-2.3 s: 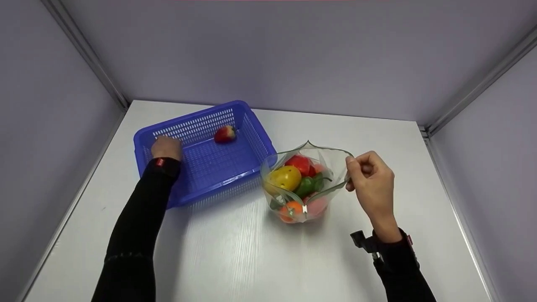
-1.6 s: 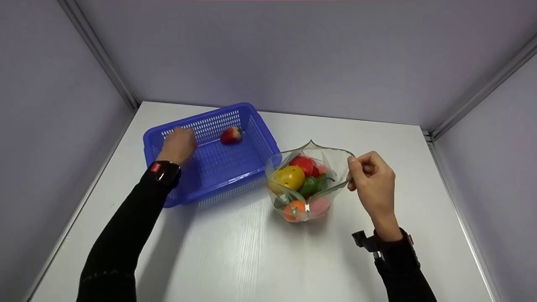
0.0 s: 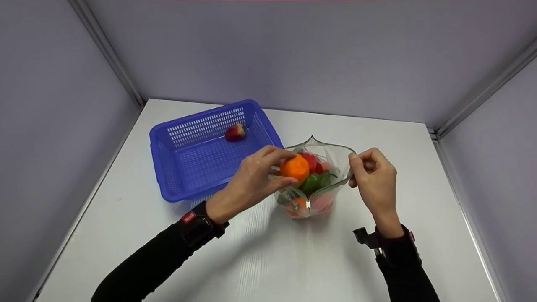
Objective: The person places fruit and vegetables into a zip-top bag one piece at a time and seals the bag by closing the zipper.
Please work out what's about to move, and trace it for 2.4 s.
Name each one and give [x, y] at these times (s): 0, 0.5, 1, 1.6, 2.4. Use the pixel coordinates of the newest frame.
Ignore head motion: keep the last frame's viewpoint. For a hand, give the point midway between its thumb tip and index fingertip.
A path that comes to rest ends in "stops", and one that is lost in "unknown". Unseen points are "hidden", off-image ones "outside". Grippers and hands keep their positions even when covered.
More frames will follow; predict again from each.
clear zip-top bag: hidden [313, 180] [313, 180] [313, 179] [328, 177]
yellow potato: hidden hidden [294, 176] [294, 176] [316, 176]
small orange: hidden [311, 177] [312, 189] [312, 189] [336, 197]

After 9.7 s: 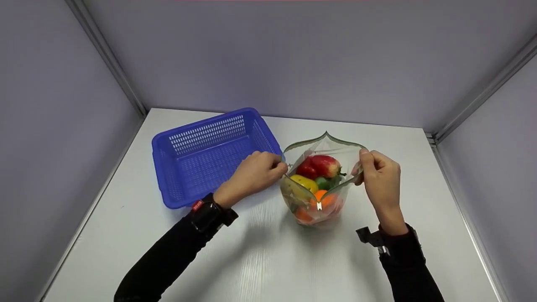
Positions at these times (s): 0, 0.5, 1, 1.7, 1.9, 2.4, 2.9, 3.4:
clear zip-top bag: [321, 182] [325, 174] [325, 175] [319, 174] [319, 174] [321, 174] [321, 172] [324, 168]
yellow potato: [302, 186] [313, 181] [312, 180] [308, 174] [305, 170] [306, 168] [308, 163] [324, 157]
small orange: [322, 200] [324, 205] [317, 205] [309, 199] [305, 195] [305, 194] [300, 184] [298, 162]
red wax apple: [326, 166] [338, 165] [339, 167] [336, 163] [339, 165] [340, 167] [342, 168] [349, 168]
left hand: [278, 170] [298, 154] [307, 147] [306, 145] [298, 152] [289, 187] [280, 172] [280, 131]
right hand: [358, 160] [353, 167] [370, 137] [350, 125] [354, 125] [360, 130] [368, 130] [395, 130]

